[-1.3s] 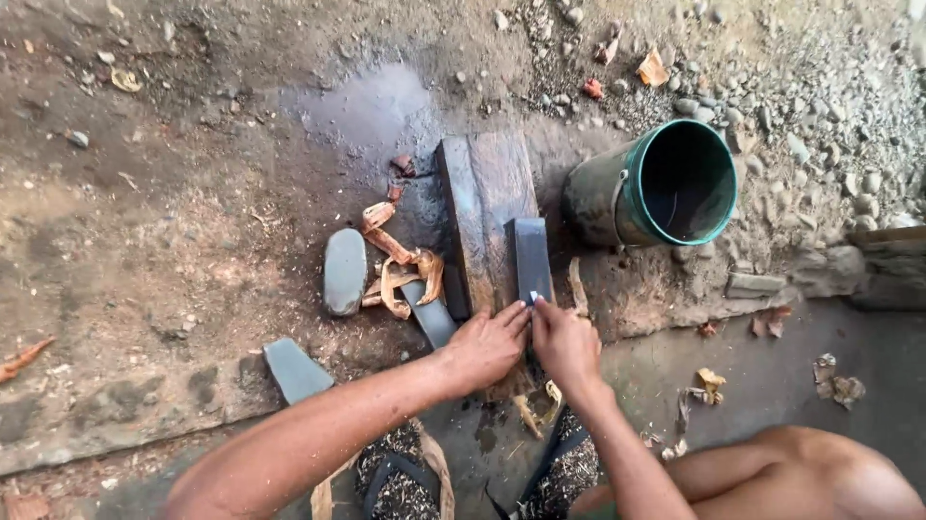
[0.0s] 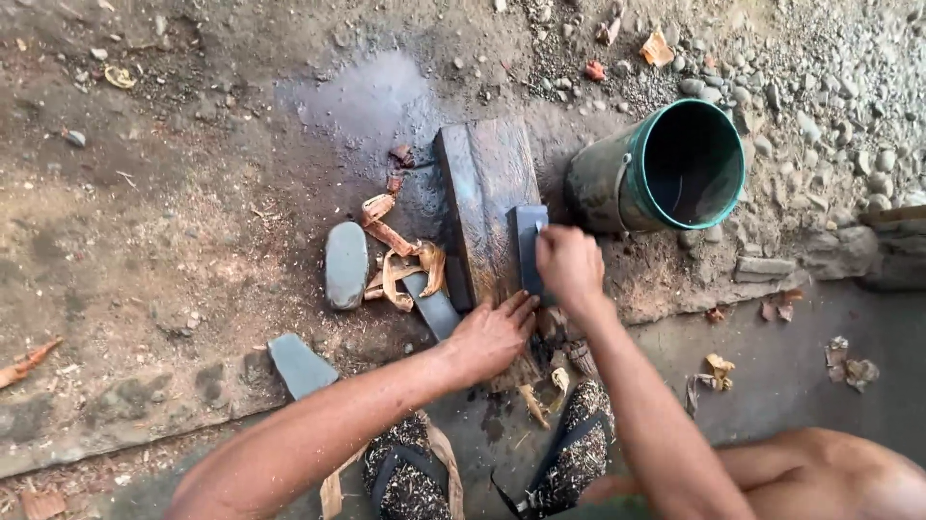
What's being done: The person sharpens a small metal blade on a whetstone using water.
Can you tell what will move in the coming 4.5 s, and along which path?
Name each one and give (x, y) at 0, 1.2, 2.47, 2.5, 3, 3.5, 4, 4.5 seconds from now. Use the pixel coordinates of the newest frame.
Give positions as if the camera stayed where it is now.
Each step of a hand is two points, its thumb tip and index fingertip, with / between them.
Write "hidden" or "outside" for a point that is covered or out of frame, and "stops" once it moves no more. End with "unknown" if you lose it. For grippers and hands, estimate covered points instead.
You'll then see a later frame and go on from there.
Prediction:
small metal blade: (540, 228) (518, 271) (537, 258) (536, 271) (531, 278) (530, 220) (526, 209) (523, 270)
left hand: (510, 341)/(527, 311) (515, 271)/(521, 277) (500, 333)/(521, 301) (499, 332)/(521, 300) (498, 332)/(520, 302) (498, 332)/(516, 303) (493, 331)/(513, 302) (489, 324)/(509, 296)
right hand: (541, 237)/(540, 233) (526, 285)/(514, 280) (539, 278)/(539, 274) (539, 290)/(538, 281) (538, 293)/(535, 289) (533, 230)/(532, 235) (529, 229)/(530, 232) (529, 287)/(525, 280)

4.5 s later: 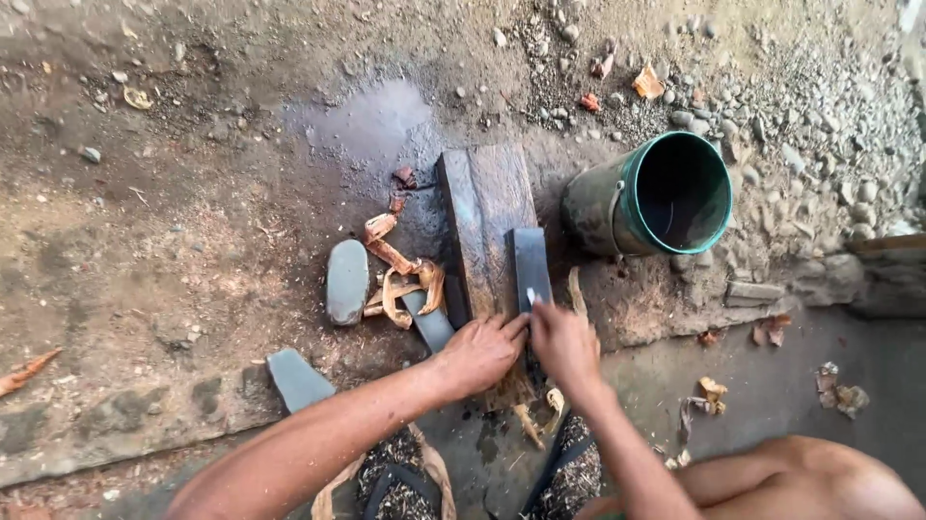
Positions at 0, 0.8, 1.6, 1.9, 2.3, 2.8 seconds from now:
small metal blade: (531, 296) (514, 292) (516, 296) (515, 297) (510, 294) (559, 280)
left hand: (499, 349)/(518, 322) (511, 294)/(514, 293) (512, 296)/(518, 289) (512, 295)/(516, 285) (509, 292)/(510, 281) (497, 304)/(492, 283)
right hand: (537, 313)/(533, 305) (519, 304)/(508, 300) (522, 308)/(515, 301) (522, 307)/(516, 301) (518, 309)/(513, 300) (568, 290)/(562, 275)

